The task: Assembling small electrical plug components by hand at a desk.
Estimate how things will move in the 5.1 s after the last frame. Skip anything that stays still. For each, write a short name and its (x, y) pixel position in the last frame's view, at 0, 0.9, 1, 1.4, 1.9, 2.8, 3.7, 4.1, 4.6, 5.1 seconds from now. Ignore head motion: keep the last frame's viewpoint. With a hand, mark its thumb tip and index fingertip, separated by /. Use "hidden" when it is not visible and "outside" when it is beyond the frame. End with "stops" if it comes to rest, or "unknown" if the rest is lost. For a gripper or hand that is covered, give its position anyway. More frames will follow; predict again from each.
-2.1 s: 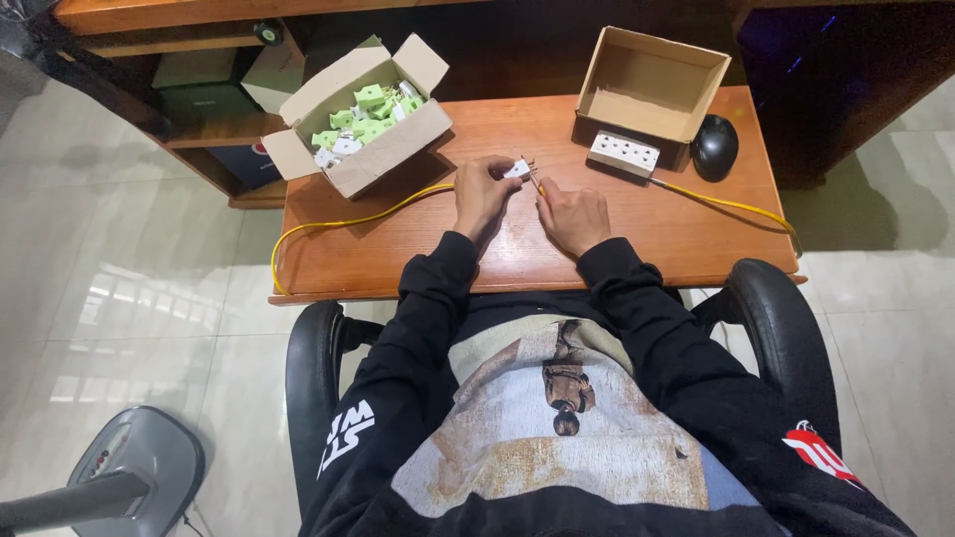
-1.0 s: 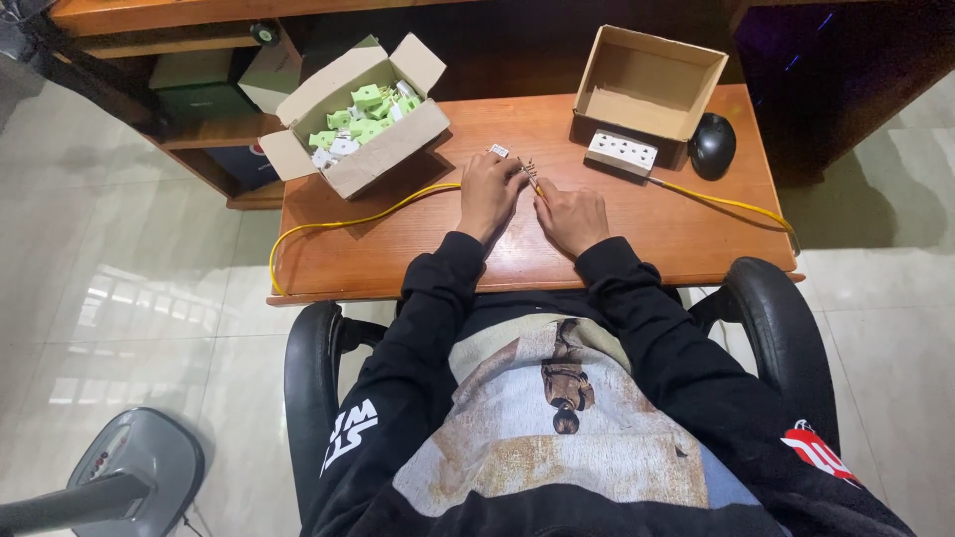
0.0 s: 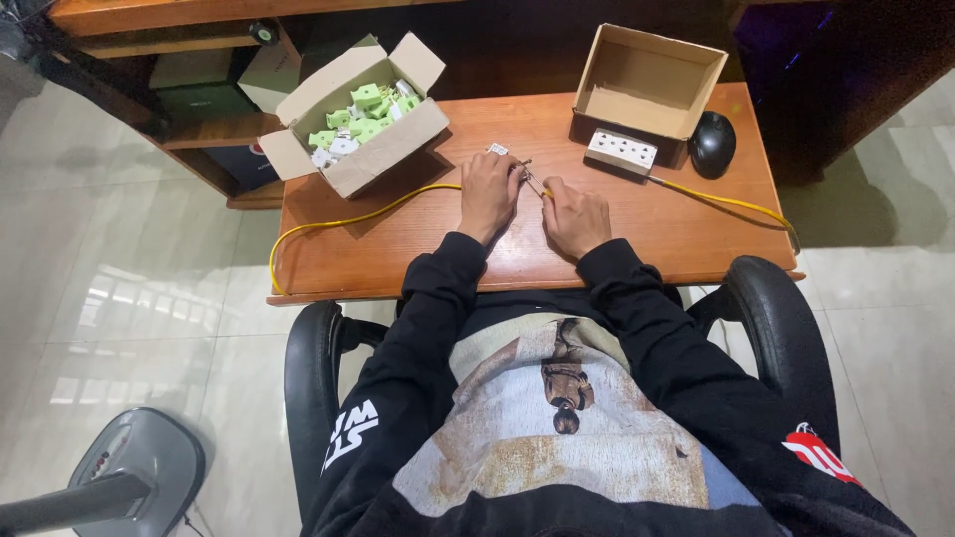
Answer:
left hand: (524, 169)/(518, 167) (499, 161)/(502, 156) (500, 161)/(504, 157) (503, 160)/(506, 158) (500, 158)/(506, 157) (504, 162)/(509, 165) (506, 162)/(510, 163) stops
right hand: (547, 198)/(547, 186) (537, 199)/(532, 185) (538, 198)/(532, 184) (538, 197)/(534, 183) (543, 196)/(533, 184) (560, 180)/(561, 162) (546, 184)/(542, 164) (550, 185)/(549, 157) (546, 190)/(548, 157) (548, 177)/(550, 156)

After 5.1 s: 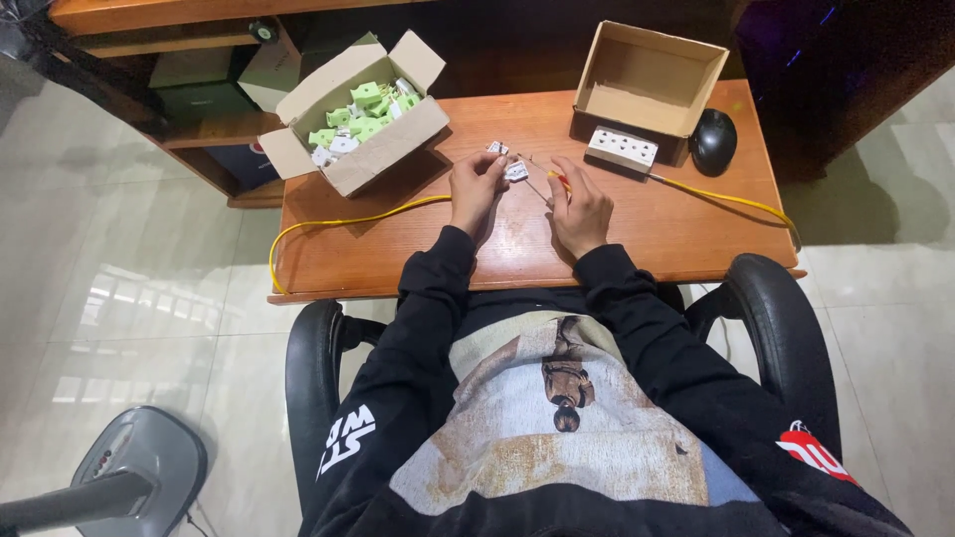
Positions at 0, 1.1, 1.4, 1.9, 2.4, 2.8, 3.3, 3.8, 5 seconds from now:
left hand: (508, 156)/(508, 155) (511, 165)/(507, 159) (513, 166)/(508, 161) (511, 164)/(510, 167) (510, 161)/(508, 156) (508, 161)/(504, 154) (508, 163)/(504, 156) (507, 163)/(503, 156) (490, 138)/(487, 107)
right hand: (549, 175)/(551, 154) (558, 177)/(546, 177) (561, 176)/(549, 174) (566, 174)/(554, 168) (561, 180)/(551, 164) (553, 186)/(550, 161) (550, 187)/(554, 156) (548, 184)/(554, 156) (564, 172)/(564, 155)

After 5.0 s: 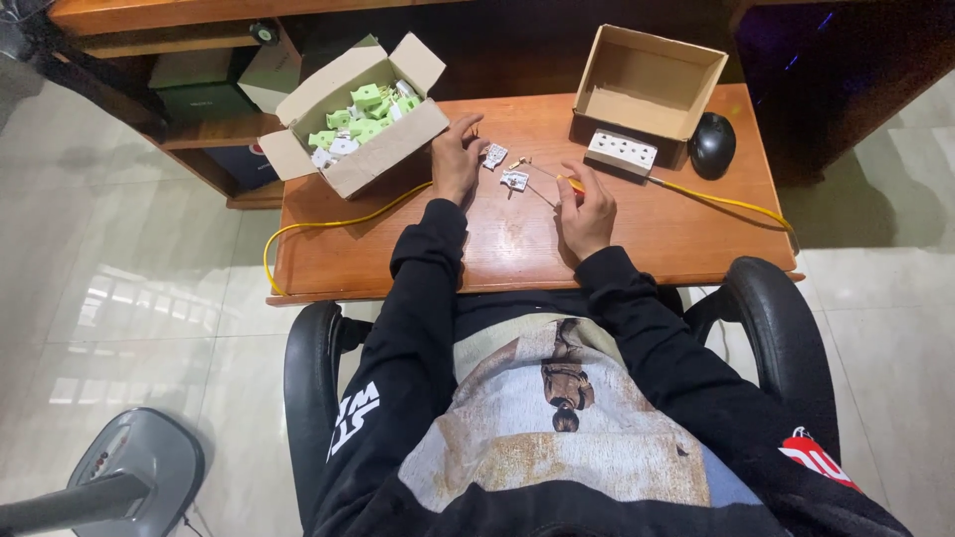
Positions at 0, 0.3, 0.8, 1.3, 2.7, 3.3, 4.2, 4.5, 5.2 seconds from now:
left hand: (489, 141)/(485, 111) (509, 171)/(504, 157) (520, 184)/(517, 180) (520, 186)/(522, 172) (510, 177)/(514, 169) (515, 182)/(519, 173) (512, 179)/(514, 169) stops
right hand: (562, 175)/(562, 159) (565, 174)/(566, 156) (567, 173)/(568, 156) (566, 174)/(566, 157) (561, 178)/(554, 176) (562, 173)/(567, 172) (562, 173)/(572, 181) (562, 175)/(569, 173) (556, 177)/(566, 171)

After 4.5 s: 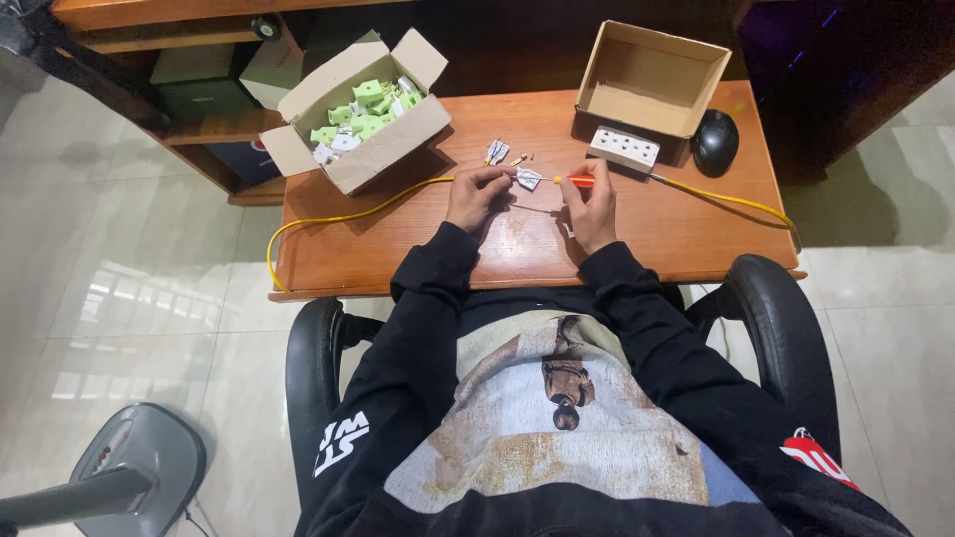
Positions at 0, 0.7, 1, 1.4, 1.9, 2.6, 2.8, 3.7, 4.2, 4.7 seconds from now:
left hand: (515, 177)/(517, 167) (514, 177)/(517, 166) (514, 177)/(516, 166) (516, 180)/(517, 167) (516, 179)/(518, 168) (516, 181)/(517, 169) (511, 179)/(510, 164) (517, 167)/(518, 147) (528, 164)/(532, 149) (511, 173)/(506, 162)

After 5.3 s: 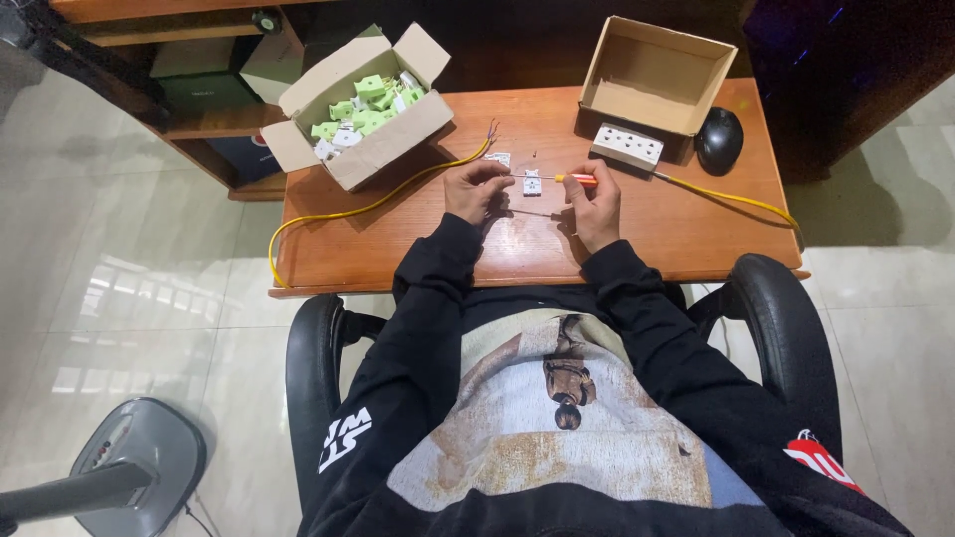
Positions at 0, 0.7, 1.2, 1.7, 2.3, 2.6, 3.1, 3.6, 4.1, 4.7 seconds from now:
orange and yellow screwdriver: (563, 178) (562, 181) (562, 182) (562, 180) (561, 180) (562, 182) (561, 181) (560, 180) (570, 175) (527, 165)
left hand: (526, 183)/(514, 169) (526, 186)/(515, 173) (524, 187)/(513, 173) (525, 188)/(514, 172) (525, 186)/(514, 171) (522, 187)/(512, 171) (528, 190)/(517, 173) (526, 191)/(516, 174) (512, 174)/(499, 160) (509, 170)/(500, 159)
right hand: (565, 172)/(568, 174) (567, 173)/(571, 171) (569, 172)/(575, 176) (570, 170)/(573, 166) (566, 170)/(571, 179) (570, 170)/(575, 178) (567, 169)/(570, 169) (566, 178)/(576, 164) (565, 171)/(565, 168) (519, 177)/(521, 163)

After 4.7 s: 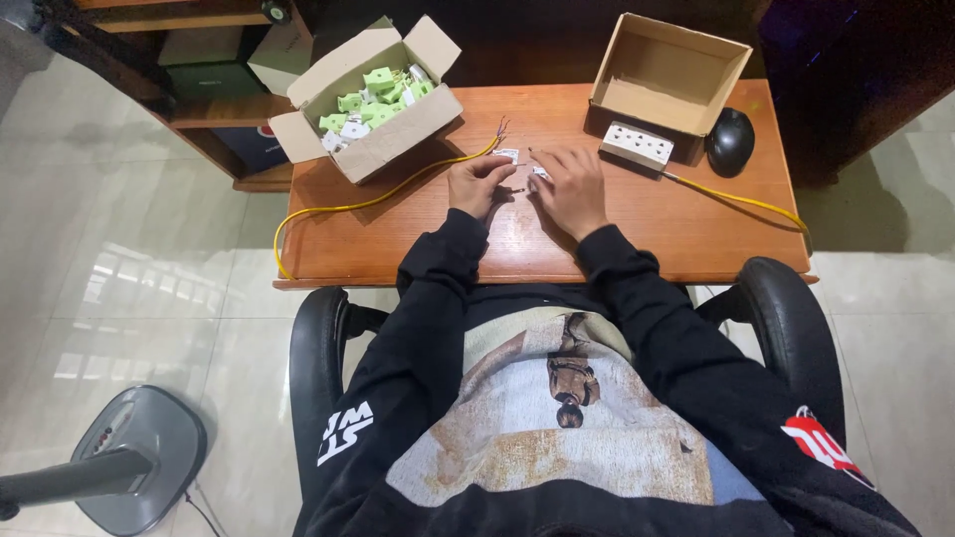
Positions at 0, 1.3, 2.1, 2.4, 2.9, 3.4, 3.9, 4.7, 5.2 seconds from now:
white plug casing half: (537, 178) hidden hidden hidden hidden hidden (541, 182) (529, 187) (498, 157)
left hand: (518, 166)/(510, 155) (499, 172)/(503, 149) (504, 173)/(506, 155) (503, 171)/(505, 158) (502, 172)/(507, 159) (502, 171)/(508, 154) (504, 181)/(508, 158) (537, 198)/(538, 171) (504, 170)/(496, 144)
right hand: (529, 174)/(530, 159) (524, 151)/(516, 148) (524, 160)/(525, 161) (527, 155)/(527, 161) (529, 155)/(526, 163) (521, 162)/(520, 166) (544, 200)/(550, 184) (533, 191)/(534, 185) (529, 181)/(521, 174)

